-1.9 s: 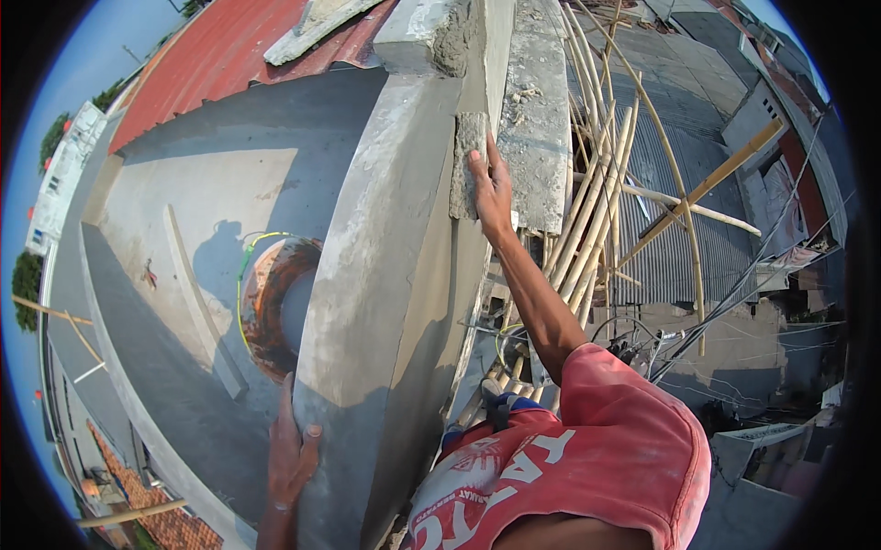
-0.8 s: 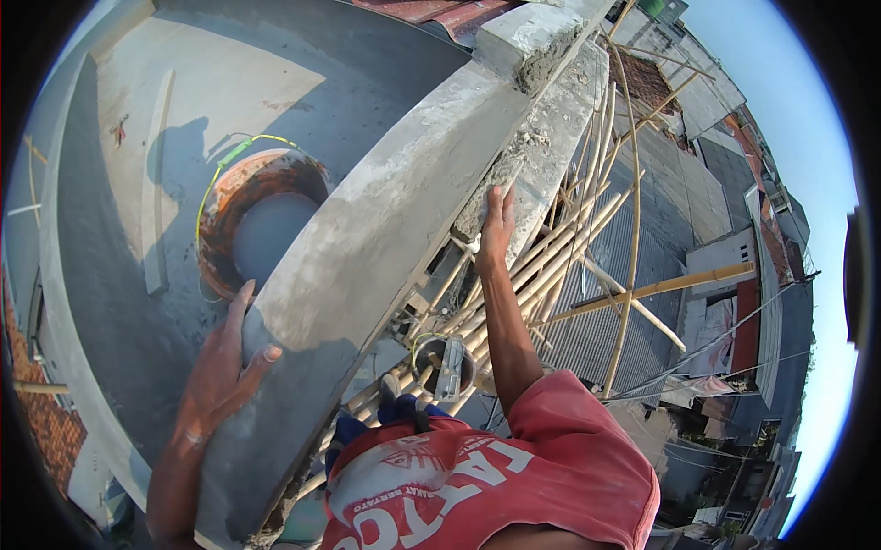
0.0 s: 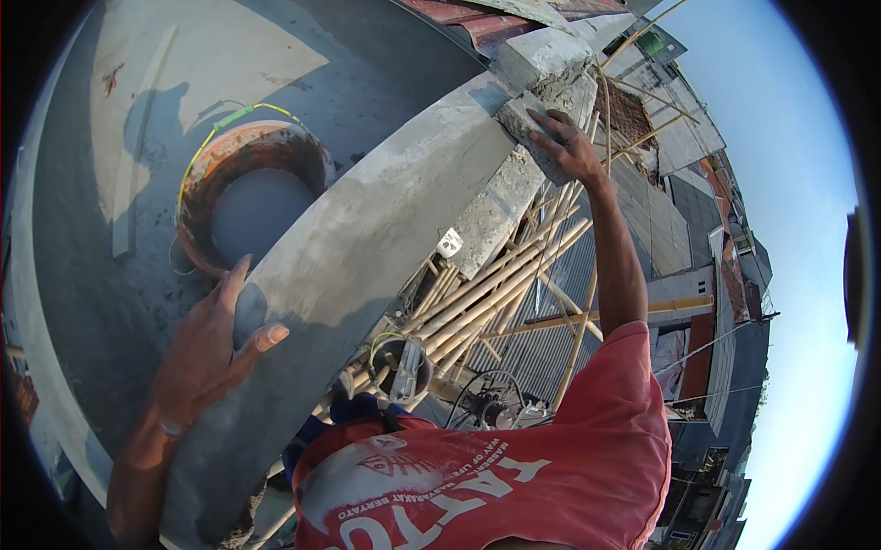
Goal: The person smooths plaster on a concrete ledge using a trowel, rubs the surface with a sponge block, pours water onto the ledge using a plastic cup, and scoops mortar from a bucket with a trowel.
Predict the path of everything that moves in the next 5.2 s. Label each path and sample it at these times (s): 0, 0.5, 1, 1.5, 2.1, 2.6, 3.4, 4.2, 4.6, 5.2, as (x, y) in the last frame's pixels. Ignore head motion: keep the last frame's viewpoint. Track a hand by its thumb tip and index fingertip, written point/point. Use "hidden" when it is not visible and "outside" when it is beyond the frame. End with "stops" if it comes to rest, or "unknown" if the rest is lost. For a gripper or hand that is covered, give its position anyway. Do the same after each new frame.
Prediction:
gray cement-coated sponge block: (538, 137) (397, 206) (502, 117) (475, 134) (489, 181) (445, 200) (449, 238) (418, 219) (379, 201) (360, 389)
left hand: (286, 334)/(238, 258) (276, 323)/(242, 255) (285, 321)/(248, 249) (281, 330)/(242, 254) (306, 333)/(260, 249) (306, 331)/(256, 248) (254, 303)/(289, 280) (226, 267)/(216, 218) (197, 231)/(218, 227) (143, 435)/(130, 403)
right hand: (533, 137)/(531, 111) (431, 221)/(403, 181) (500, 127)/(495, 98) (482, 147)/(472, 114) (496, 204)/(479, 167) (466, 226)/(439, 185) (455, 260)/(427, 211) (427, 250)/(394, 201) (396, 229)/(360, 186) (407, 407)/(346, 411)

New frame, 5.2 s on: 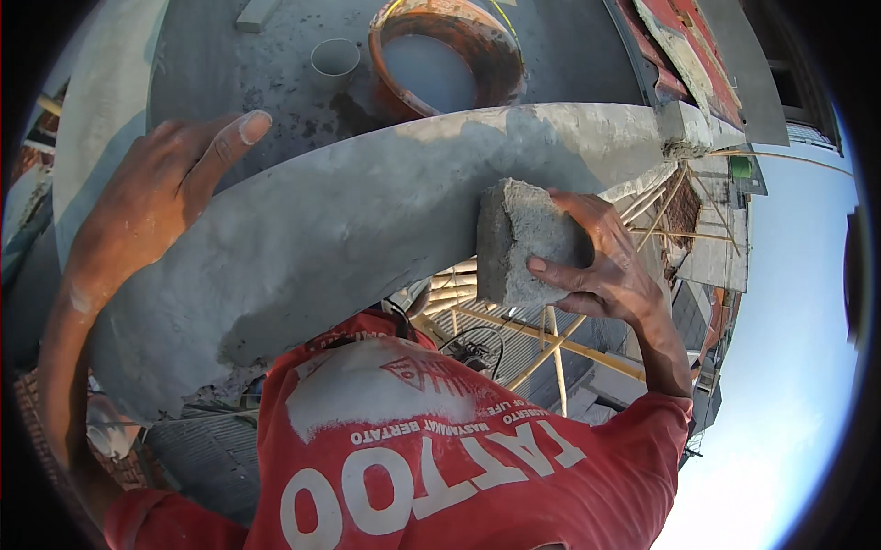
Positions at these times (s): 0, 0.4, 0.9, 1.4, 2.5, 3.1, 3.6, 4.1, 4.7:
gray cement-coated sponge block: (530, 245) (508, 184) (439, 248) (299, 331) (510, 145) (634, 146) (492, 229) (336, 278) (357, 270)
left hand: (190, 183)/(244, 115) (208, 172)/(255, 127) (206, 83)/(219, 53) (183, 84)/(199, 60) (161, 93)/(183, 67) (178, 63)/(182, 49) (283, 111)/(284, 108) (299, 102)/(299, 129) (307, 104)/(307, 129)
right hand: (544, 284)/(524, 254) (526, 228)/(504, 190) (468, 284)/(411, 259) (347, 320)/(270, 302) (523, 204)/(502, 162) (626, 142)/(638, 119) (494, 229)/(538, 229) (325, 291)/(375, 266) (320, 286)/(368, 277)

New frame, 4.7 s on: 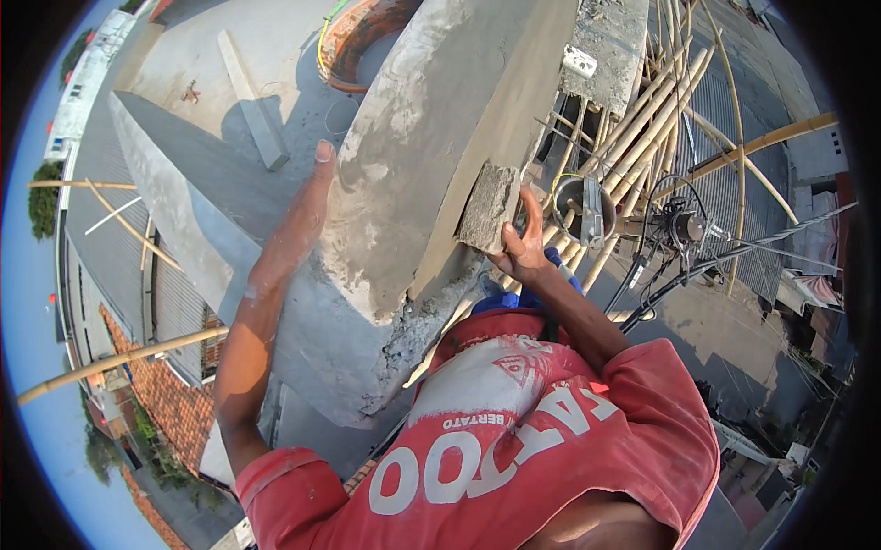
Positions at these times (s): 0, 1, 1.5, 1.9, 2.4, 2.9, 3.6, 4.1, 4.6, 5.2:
gray cement-coated sponge block: (489, 209) (481, 157) (537, 23) outside outside outside outside outside stops
left hand: (319, 145)/(357, 159) (319, 166)/(339, 167) (316, 184)/(329, 175) (297, 104)/(326, 117) (396, 38)/(371, 45) (418, 50)/(377, 58) (443, 58)/(388, 56) (465, 62)/(401, 50) (470, 63)/(406, 46) (465, 58)/(409, 47)
right hand: (477, 245)/(497, 205) (486, 184)/(502, 136) (520, 61)/(547, 23) outside outside outside outside outside outside outside

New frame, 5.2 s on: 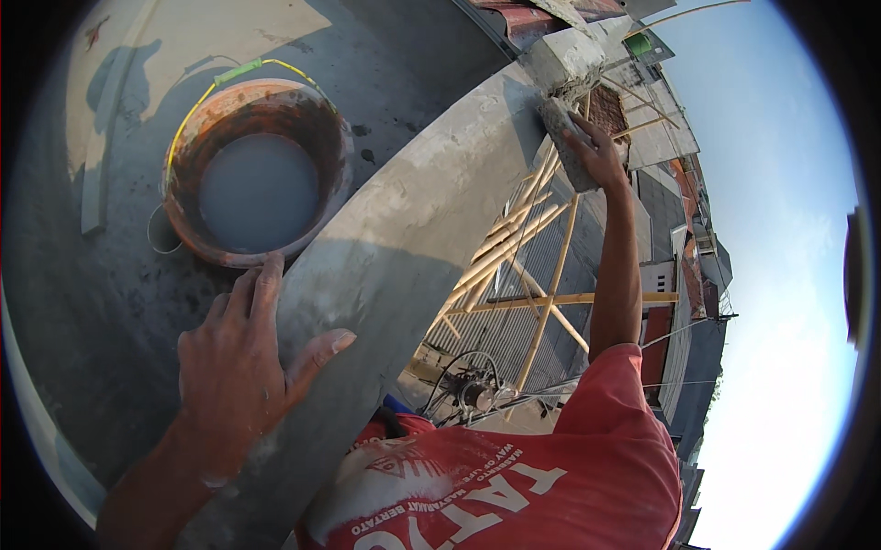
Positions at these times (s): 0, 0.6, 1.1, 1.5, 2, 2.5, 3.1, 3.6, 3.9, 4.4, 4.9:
gray cement-coated sponge block: (569, 143) (556, 145) (556, 130) (566, 151) (550, 130) (480, 159) (502, 131) (432, 145) (401, 209) (482, 185) (383, 265)
left hand: (334, 338)/(271, 260) (331, 339)/(265, 258) (335, 345)/(265, 261) (329, 345)/(263, 266) (323, 343)/(261, 264) (306, 335)/(248, 270) (325, 329)/(263, 259) (308, 326)/(264, 272) (310, 316)/(268, 271) (248, 285)/(253, 226) (186, 168)/(239, 194)
right hand: (565, 133)/(571, 114) (557, 144)/(558, 119) (556, 136)/(556, 109) (568, 148)/(565, 121) (545, 139)/(545, 111) (510, 167)/(500, 131) (503, 151)/(495, 113) (458, 189)/(430, 155) (450, 249)/(415, 219) (491, 238)/(469, 198) (448, 315)/(388, 308)

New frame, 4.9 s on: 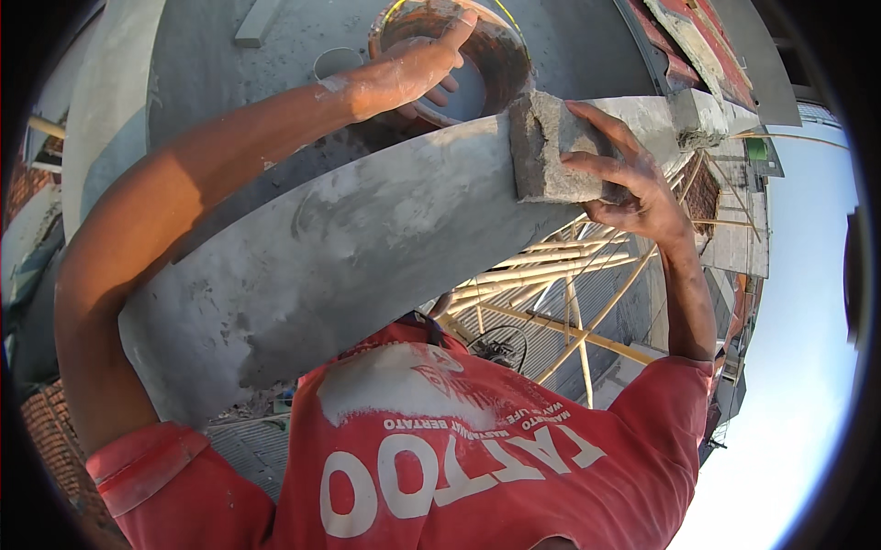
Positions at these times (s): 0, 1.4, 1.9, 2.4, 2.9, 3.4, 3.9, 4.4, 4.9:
gray cement-coated sponge block: (559, 150) (471, 234) (461, 236) (489, 209) (616, 161) (595, 157) (605, 152) (576, 179) (506, 218)
left hand: (452, 7)/(445, 60) (442, 34)/(431, 87) (404, 32)/(403, 80) (485, 47)/(447, 59) (520, 110)/(463, 72) (507, 115)/(462, 76) (500, 120)/(466, 78) (492, 133)/(455, 82) (512, 130)/(465, 80)
right hand: (578, 221)/(559, 174) (448, 249)/(513, 219) (433, 259)/(463, 255) (463, 221)/(523, 212) (593, 178)/(621, 165) (591, 159)/(620, 158) (623, 153)/(631, 156) (590, 177)/(606, 178) (484, 235)/(530, 217)

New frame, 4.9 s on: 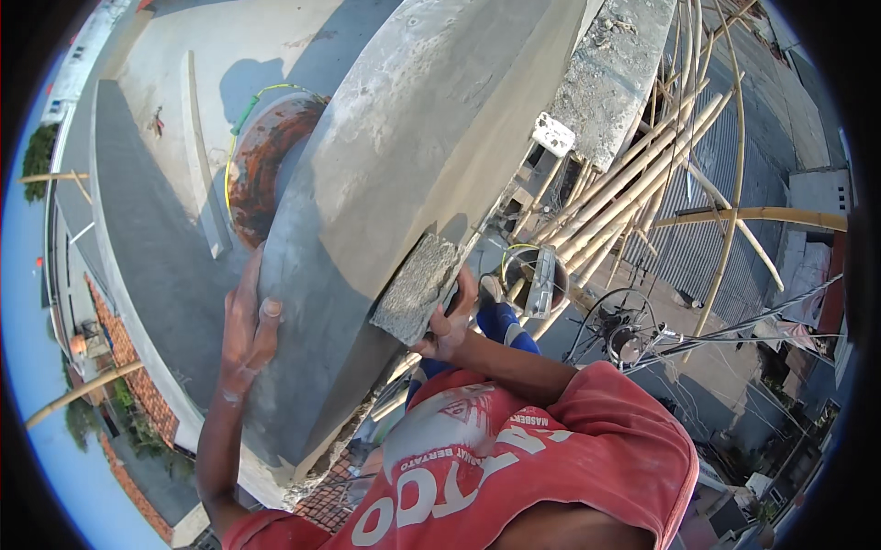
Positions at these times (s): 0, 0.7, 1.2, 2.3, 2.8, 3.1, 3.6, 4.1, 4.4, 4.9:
gray cement-coated sponge block: (417, 287) (422, 296) (422, 317) (323, 257) (281, 387) (241, 386) (442, 388) (537, 375) (522, 365) (522, 351)
left hand: (275, 294)/(265, 242) (274, 259)/(277, 207) (257, 278)/(278, 216) (229, 327)/(227, 296) (243, 318)/(237, 294) (253, 326)/(248, 313) (245, 335)/(238, 307) (225, 378)/(239, 327) (227, 375)/(244, 329) (221, 380)/(229, 331)
right hand: (412, 316)/(439, 268) (406, 334)/(422, 315) (402, 350)/(440, 323) (361, 293)/(301, 233) (315, 415)/(262, 382) (288, 410)/(236, 391) (244, 418)/(176, 393) (558, 374)/(546, 354) (543, 372)/(531, 351) (543, 354)/(527, 337)

